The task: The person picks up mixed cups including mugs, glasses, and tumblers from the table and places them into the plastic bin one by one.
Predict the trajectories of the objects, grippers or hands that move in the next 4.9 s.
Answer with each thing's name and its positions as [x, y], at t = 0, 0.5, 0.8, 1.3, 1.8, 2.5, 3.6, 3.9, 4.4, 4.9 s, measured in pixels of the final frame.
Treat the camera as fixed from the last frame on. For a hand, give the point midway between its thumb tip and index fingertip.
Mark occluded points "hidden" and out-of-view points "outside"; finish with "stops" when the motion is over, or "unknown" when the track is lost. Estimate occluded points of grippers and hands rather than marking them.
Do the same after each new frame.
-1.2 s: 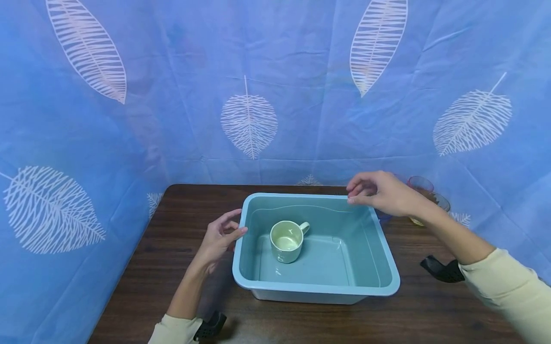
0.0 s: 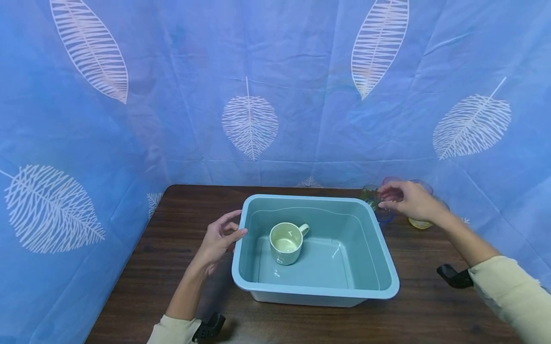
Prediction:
clear blue plastic cup: [385, 214] [385, 214] [385, 214] [381, 209] [382, 208] [387, 208] [392, 194] [394, 190] [399, 189] [399, 184]
right hand: [386, 200] [382, 202] [381, 206] [384, 207] [385, 207] [398, 195] [406, 184] [407, 179] [411, 175] [412, 170]

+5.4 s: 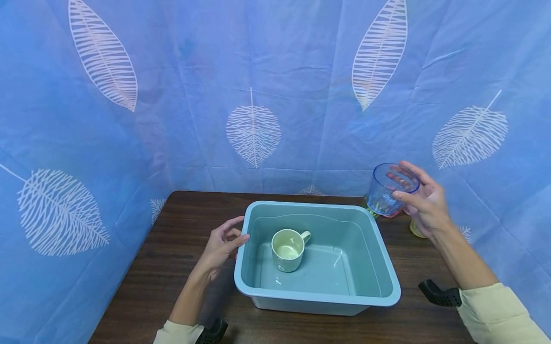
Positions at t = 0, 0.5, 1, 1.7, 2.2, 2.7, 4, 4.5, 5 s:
clear blue plastic cup: [391, 189] [378, 195] [371, 197] [356, 210] [345, 218] [335, 226] [326, 238] stops
right hand: [403, 177] [388, 183] [380, 186] [364, 199] [351, 208] [340, 217] [331, 228] [330, 235] [332, 234]

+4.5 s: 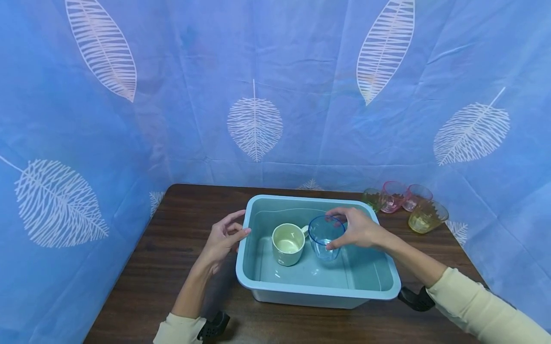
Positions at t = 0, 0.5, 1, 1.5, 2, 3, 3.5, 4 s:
right hand: [331, 230] [333, 229] [330, 234] [329, 243] [328, 241] [336, 214] [354, 205] [369, 203]

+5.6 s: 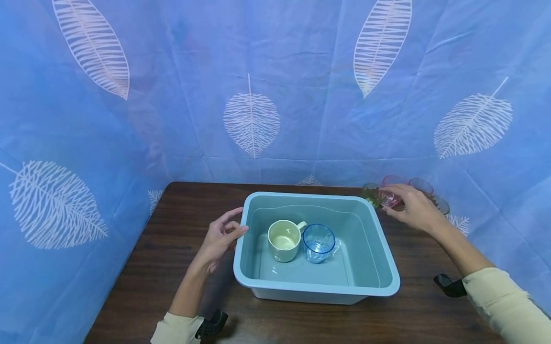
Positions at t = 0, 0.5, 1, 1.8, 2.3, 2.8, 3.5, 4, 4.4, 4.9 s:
clear green plastic cup: [370, 195] [370, 195] [370, 195] [370, 195] [370, 195] [368, 190] [367, 190] [367, 191] [372, 193] [383, 196]
right hand: [388, 199] [392, 198] [383, 193] [371, 189] [373, 189] [373, 190] [373, 192] [374, 191] [376, 190] [390, 185]

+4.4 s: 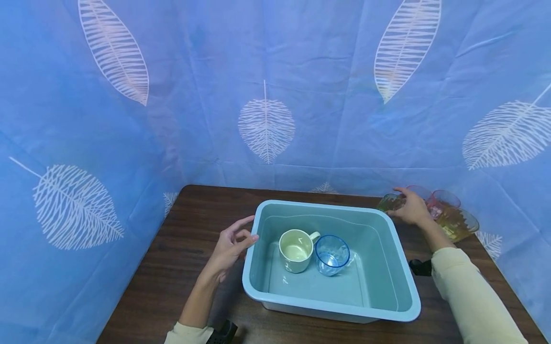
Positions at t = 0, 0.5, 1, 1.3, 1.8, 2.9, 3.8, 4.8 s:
clear green plastic cup: [392, 205] [403, 210] [408, 207] [410, 207] [412, 205] [414, 205] [418, 197] [406, 204]
right hand: [396, 201] [411, 197] [420, 194] [424, 194] [427, 193] [432, 193] [436, 184] [425, 192]

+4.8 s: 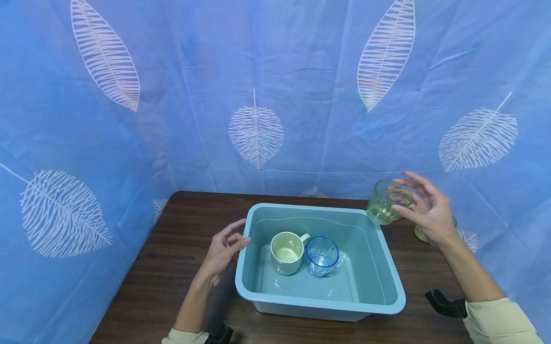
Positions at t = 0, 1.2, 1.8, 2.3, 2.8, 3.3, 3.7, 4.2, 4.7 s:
clear green plastic cup: [388, 202] [369, 219] [368, 222] [365, 224] [360, 230] [357, 232] [354, 233] [351, 239] [350, 245]
right hand: [405, 191] [382, 209] [381, 212] [378, 215] [368, 223] [361, 226] [358, 228] [352, 236] [353, 241]

